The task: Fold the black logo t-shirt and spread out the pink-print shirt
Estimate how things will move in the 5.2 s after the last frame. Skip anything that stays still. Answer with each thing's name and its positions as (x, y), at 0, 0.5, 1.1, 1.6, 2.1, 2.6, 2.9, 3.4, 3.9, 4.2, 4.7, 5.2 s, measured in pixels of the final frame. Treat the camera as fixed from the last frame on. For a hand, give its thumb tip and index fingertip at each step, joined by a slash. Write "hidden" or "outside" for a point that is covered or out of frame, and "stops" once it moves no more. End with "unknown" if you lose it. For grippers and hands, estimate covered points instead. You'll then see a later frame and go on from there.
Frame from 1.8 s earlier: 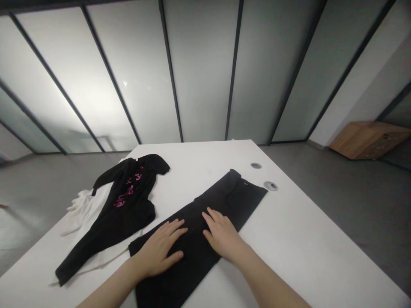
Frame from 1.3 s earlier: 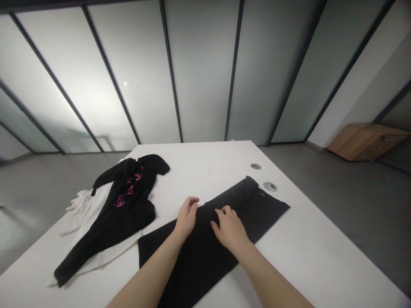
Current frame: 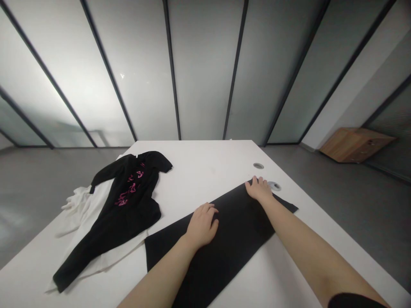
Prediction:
black trousers: (225, 235) (225, 233) (225, 233) (225, 232) (227, 232) (228, 228) (228, 227) (228, 226) (228, 225) (226, 227) (217, 206) (207, 198)
left hand: (215, 221)/(219, 215) (215, 221)/(219, 215) (216, 222)/(219, 215) (217, 224)/(219, 215) (222, 226)/(219, 215) (226, 233)/(219, 213) (226, 235)/(218, 212) (224, 239)/(215, 215) (226, 241)/(216, 216) (227, 242)/(217, 217) (219, 230)/(209, 209) (217, 230)/(207, 210)
right hand: (247, 181)/(254, 177) (260, 176)/(260, 177) (258, 173)/(260, 173) (256, 175)/(256, 176) (227, 189)/(231, 181) (239, 180)/(250, 176) (239, 180)/(249, 175) (238, 179)/(247, 175) (236, 187)/(238, 180) (227, 211)/(232, 199) (216, 184)/(221, 176) (198, 181)/(197, 172)

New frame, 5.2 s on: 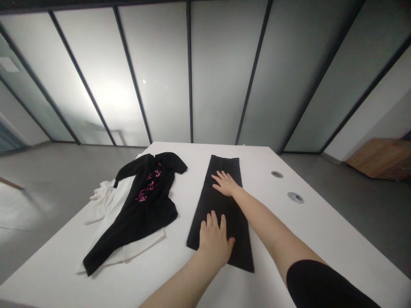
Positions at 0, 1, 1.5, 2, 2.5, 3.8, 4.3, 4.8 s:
black trousers: (223, 203) (215, 190) (214, 177) (216, 178) (219, 189) (225, 212) (225, 232) (227, 249)
left hand: (234, 237)/(222, 215) (232, 228)/(220, 214) (221, 219)/(218, 207) (214, 213)/(216, 212) (220, 229)/(221, 225) (221, 215)/(220, 209) (215, 208)/(213, 205) (216, 209)/(214, 208)
right hand: (213, 185)/(212, 176) (214, 192)/(216, 183) (215, 178)/(217, 174) (218, 194)/(216, 185) (232, 221)/(227, 219) (234, 223)/(228, 214) (235, 218)/(230, 214) (236, 216)/(237, 225)

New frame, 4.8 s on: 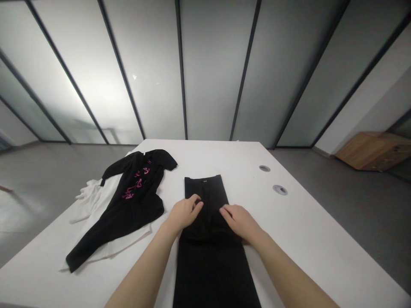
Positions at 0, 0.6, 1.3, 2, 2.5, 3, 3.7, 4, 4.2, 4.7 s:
black trousers: (211, 241) (212, 255) (212, 258) (212, 256) (212, 262) (213, 267) (214, 262) (213, 245) (213, 245) (213, 253)
left hand: (201, 203)/(201, 202) (193, 201)/(192, 197) (191, 193)/(193, 203) (195, 193)/(199, 196) (189, 202)/(191, 200) (178, 207)/(181, 218) (186, 198)/(187, 219) (191, 189)/(196, 188) (185, 188)/(192, 188) (195, 194)/(191, 201)
right hand: (220, 209)/(222, 218) (226, 207)/(225, 211) (232, 202)/(234, 208) (230, 201)/(224, 209) (234, 208)/(232, 205) (239, 211)/(240, 229) (237, 200)/(241, 223) (228, 201)/(223, 192) (239, 195)/(232, 193) (226, 204)/(222, 204)

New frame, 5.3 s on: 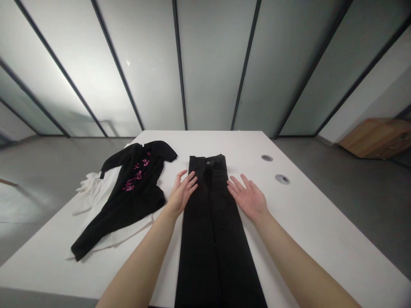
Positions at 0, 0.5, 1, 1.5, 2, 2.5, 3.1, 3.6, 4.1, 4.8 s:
black trousers: (213, 227) (214, 230) (214, 240) (215, 244) (215, 247) (215, 246) (218, 240) (218, 242) (219, 248) (214, 216)
left hand: (189, 178)/(188, 172) (202, 194)/(201, 189) (202, 196)/(204, 197) (193, 194)/(193, 193) (193, 196)/(192, 192) (195, 186)/(198, 194) (187, 177)/(193, 192) (200, 189)/(199, 191) (202, 197)/(204, 206) (196, 184)/(202, 188)
right hand: (246, 179)/(240, 174) (217, 204)/(213, 202) (222, 203)/(217, 206) (227, 200)/(221, 203) (230, 200)/(236, 199) (229, 198)/(233, 202) (240, 184)/(230, 194) (229, 194)/(229, 193) (230, 203)/(226, 205) (230, 192)/(225, 192)

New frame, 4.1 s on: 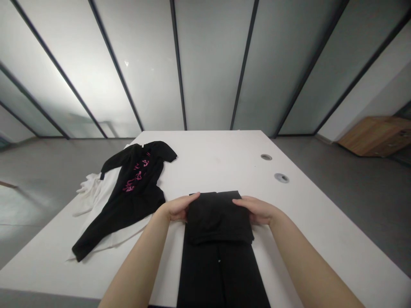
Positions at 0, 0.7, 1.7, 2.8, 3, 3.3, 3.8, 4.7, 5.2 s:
black trousers: (220, 246) (215, 215) (211, 199) (210, 191) (210, 192) (209, 193) (209, 193) (214, 229) (216, 243)
left hand: (201, 196)/(205, 205) (196, 184)/(202, 187) (197, 188)/(191, 181) (197, 205)/(198, 201) (196, 207)/(197, 202) (196, 208)/(194, 204) (206, 206)/(209, 193) (203, 193)/(203, 198) (206, 200)/(206, 197)
right hand: (230, 203)/(226, 204) (230, 191)/(225, 191) (227, 193)/(226, 185) (225, 199)/(226, 206) (226, 205)/(226, 204) (227, 209)/(232, 215) (218, 205)/(212, 198) (214, 204)/(212, 208) (211, 205)/(209, 205)

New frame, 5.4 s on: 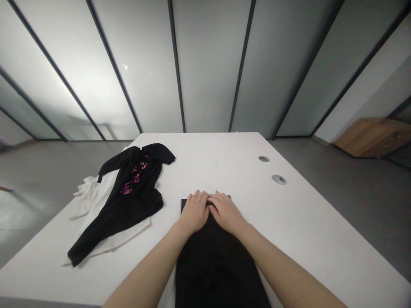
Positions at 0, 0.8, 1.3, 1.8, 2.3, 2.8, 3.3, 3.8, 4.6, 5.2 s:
black trousers: (215, 253) (215, 257) (212, 257) (212, 255) (211, 254) (210, 254) (211, 254) (210, 250) (210, 248) (218, 237)
left hand: (206, 205)/(208, 195) (194, 198)/(191, 189) (207, 207)/(203, 199) (206, 206)/(204, 205) (207, 203)/(206, 205) (207, 202)/(205, 205) (206, 202)/(205, 205) (206, 202)/(205, 206) (205, 201)/(204, 203) (188, 192)/(187, 190)
right hand: (210, 206)/(205, 201) (221, 200)/(223, 194) (221, 202)/(221, 202) (223, 200)/(221, 195) (218, 199)/(222, 195) (218, 200)/(224, 202) (217, 200)/(221, 204) (217, 200)/(219, 208) (219, 199)/(215, 198) (230, 189)/(228, 188)

